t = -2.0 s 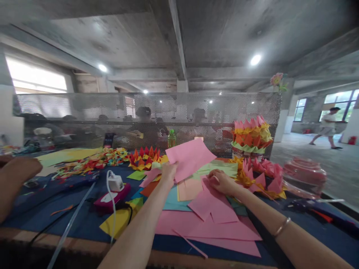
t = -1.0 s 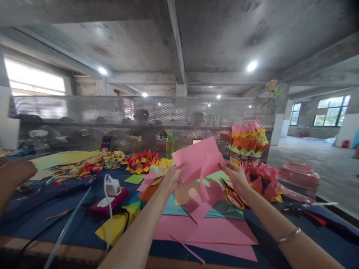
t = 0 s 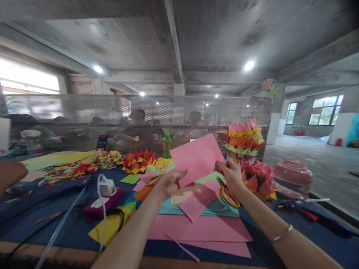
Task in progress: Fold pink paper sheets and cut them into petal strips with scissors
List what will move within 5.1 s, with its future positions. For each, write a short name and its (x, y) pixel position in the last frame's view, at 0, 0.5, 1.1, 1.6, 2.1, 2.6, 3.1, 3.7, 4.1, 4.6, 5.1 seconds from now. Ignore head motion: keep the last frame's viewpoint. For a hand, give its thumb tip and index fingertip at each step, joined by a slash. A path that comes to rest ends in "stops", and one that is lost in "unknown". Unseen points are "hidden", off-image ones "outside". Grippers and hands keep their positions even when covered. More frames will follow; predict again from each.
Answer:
left hand: (187, 170)/(191, 169) (188, 170)/(190, 167) (188, 170)/(188, 168) (187, 171)/(186, 168) stops
right hand: (217, 162)/(223, 167) (218, 160)/(220, 162) (218, 161)/(219, 159) (216, 163)/(218, 163) stops

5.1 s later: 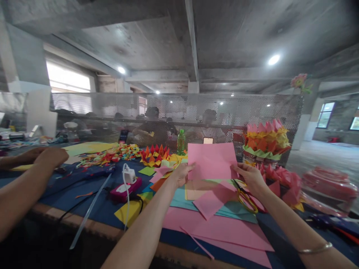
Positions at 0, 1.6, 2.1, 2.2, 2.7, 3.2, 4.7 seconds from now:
pink paper sheets: (211, 161) (211, 161) (215, 164) (215, 164) (214, 167) (215, 167) (235, 157)
left hand: (199, 164)/(199, 165) (196, 164)/(195, 162) (196, 166)/(195, 165) (196, 166)/(194, 165) (190, 161)/(192, 159) (190, 161)/(191, 160) (207, 168)/(211, 170)

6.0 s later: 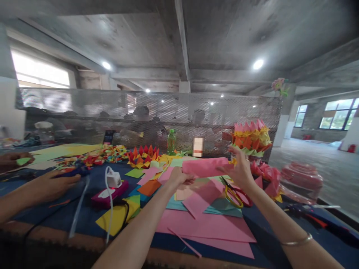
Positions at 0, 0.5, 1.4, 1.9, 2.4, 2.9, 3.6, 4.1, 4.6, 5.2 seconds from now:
pink paper sheets: (205, 167) (203, 172) (202, 172) (202, 173) (201, 177) (200, 189) (200, 186) (201, 186) (196, 185) (197, 187)
right hand: (218, 164)/(229, 148) (212, 176)/(210, 166) (212, 173)/(211, 166) (211, 178)/(214, 172) (212, 183)/(214, 188) (208, 191)/(208, 193) (211, 189)/(214, 193) (216, 185)/(223, 189) (213, 184)/(216, 187) (214, 184)/(211, 175)

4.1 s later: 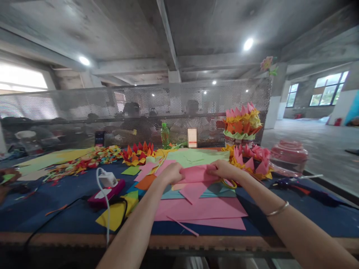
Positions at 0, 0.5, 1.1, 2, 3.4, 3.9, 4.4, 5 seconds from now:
pink paper sheets: (196, 174) (191, 174) (192, 175) (194, 176) (192, 176) (192, 176) (193, 168) (193, 163)
left hand: (181, 178)/(179, 179) (178, 181)/(176, 177) (180, 182)/(178, 166) (196, 181)/(187, 180) (173, 186)/(167, 184) (178, 178)/(171, 176) (181, 168)/(178, 164) (179, 163)/(177, 157)
right hand: (210, 172)/(217, 174) (208, 171)/(211, 173) (209, 171)/(205, 163) (195, 177)/(206, 173) (208, 170)/(208, 166) (207, 179)/(208, 168) (207, 167)/(208, 166) (206, 165)/(206, 164)

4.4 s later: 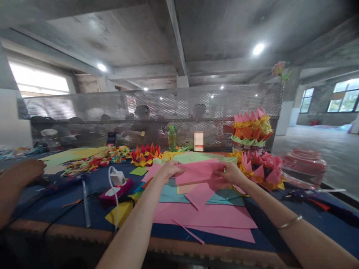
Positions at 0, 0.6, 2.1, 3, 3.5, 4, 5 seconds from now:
pink paper sheets: (200, 172) (200, 167) (201, 169) (204, 162) (203, 166) (202, 162) (203, 172)
left hand: (188, 171)/(184, 168) (186, 166)/(184, 161) (188, 166)/(185, 168) (188, 167)/(187, 162) (186, 172)/(189, 161) (183, 171)/(188, 158) (189, 162)/(183, 168)
right hand: (214, 172)/(214, 171) (213, 170)/(213, 169) (216, 169)/(216, 171) (220, 165)/(218, 166) (218, 165)/(215, 164) (219, 165)/(217, 165) (217, 170)/(218, 159)

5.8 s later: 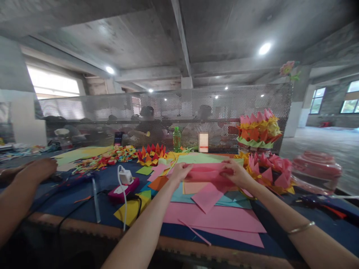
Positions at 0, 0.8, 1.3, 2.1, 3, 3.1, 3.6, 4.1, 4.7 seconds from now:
left hand: (196, 164)/(191, 169) (194, 177)/(194, 178) (194, 178)/(195, 179) (189, 178)/(189, 178) (187, 177)/(188, 176) (188, 178)/(188, 176) (187, 176)/(187, 176) (188, 174)/(187, 173) (187, 159)/(191, 162)
right hand: (221, 173)/(220, 173) (222, 172)/(222, 172) (219, 178)/(213, 172) (222, 178)/(221, 181) (223, 176)/(225, 179) (223, 176)/(224, 177) (223, 176)/(226, 179) (224, 175)/(226, 178) (226, 171)/(221, 170)

